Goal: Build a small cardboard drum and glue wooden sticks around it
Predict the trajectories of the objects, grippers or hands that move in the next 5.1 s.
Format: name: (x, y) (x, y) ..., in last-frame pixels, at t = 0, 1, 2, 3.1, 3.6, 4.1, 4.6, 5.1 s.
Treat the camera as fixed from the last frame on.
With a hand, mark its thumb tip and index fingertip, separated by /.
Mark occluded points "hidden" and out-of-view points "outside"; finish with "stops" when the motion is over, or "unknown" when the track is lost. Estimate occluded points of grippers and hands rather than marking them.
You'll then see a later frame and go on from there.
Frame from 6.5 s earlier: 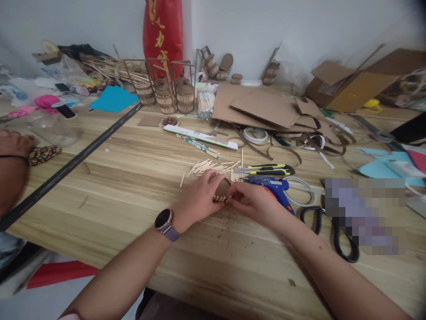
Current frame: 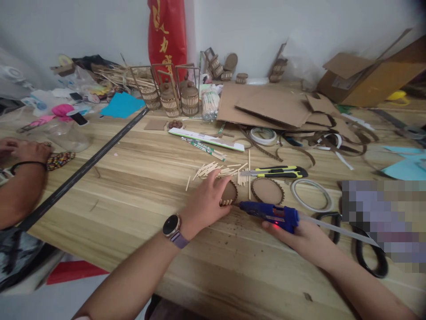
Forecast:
blue hot glue gun: (276, 215) (274, 216) (273, 216) (295, 199) (291, 198) stops
right hand: (262, 222)/(263, 226) (262, 221)/(258, 221) (261, 221)/(259, 219) (295, 195)/(287, 207) unknown

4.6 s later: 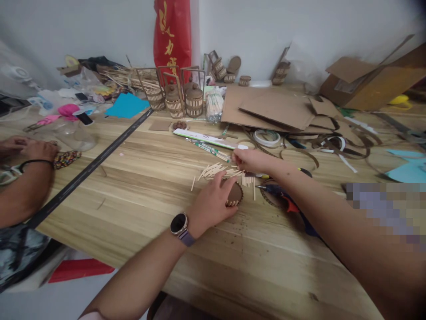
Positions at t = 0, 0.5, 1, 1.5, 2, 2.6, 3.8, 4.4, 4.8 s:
blue hot glue gun: (290, 200) (290, 200) (290, 200) (290, 200) (290, 200) (290, 200) (305, 195) (290, 215) (283, 218)
short wooden stick: hidden (240, 170) (242, 200) (238, 203) (238, 203) (238, 204) hidden hidden hidden
right hand: (241, 165)/(235, 163) (240, 170)/(238, 173) (245, 201)/(241, 202) (243, 203)/(240, 206) (243, 200)/(241, 206) (242, 202)/(237, 203) (300, 206)/(304, 206) (273, 222)/(271, 223) (270, 225)/(266, 228)

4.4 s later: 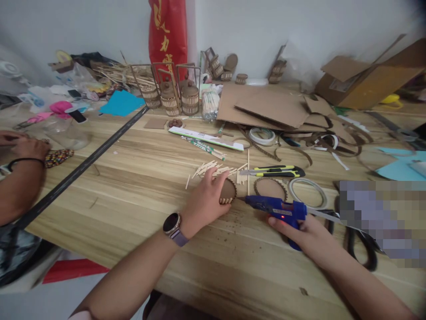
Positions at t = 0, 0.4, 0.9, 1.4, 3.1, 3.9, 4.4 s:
blue hot glue gun: (282, 212) (275, 215) (272, 216) (271, 216) hidden hidden (286, 195)
right hand: (266, 219)/(264, 220) (263, 221)/(259, 225) (260, 221)/(255, 220) (260, 220)/(255, 221) unknown

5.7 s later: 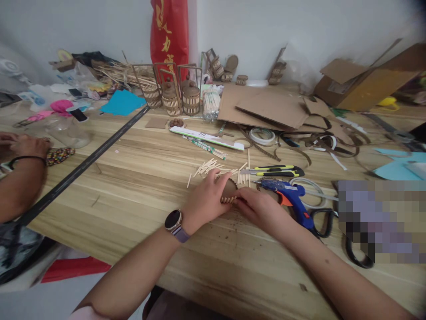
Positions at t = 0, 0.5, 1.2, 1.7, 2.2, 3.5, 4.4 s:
blue hot glue gun: (289, 195) (289, 195) (289, 195) (289, 193) hidden (272, 211) (271, 212)
right hand: (236, 199)/(234, 204) (236, 200)/(235, 205) (283, 193)/(289, 204) (283, 203)/(293, 210) unknown

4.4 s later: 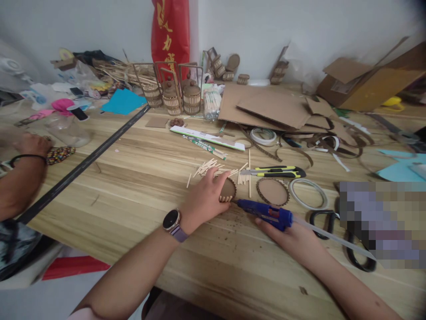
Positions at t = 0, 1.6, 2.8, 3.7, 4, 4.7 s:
blue hot glue gun: (271, 214) (288, 198) stops
short wooden stick: hidden hidden (237, 168) (233, 199) (232, 199) hidden
right hand: (258, 218)/(255, 219) (305, 188)/(307, 197) (240, 170)/(239, 172) (236, 200)/(235, 203) (236, 198)/(235, 204) (253, 195)/(247, 189)

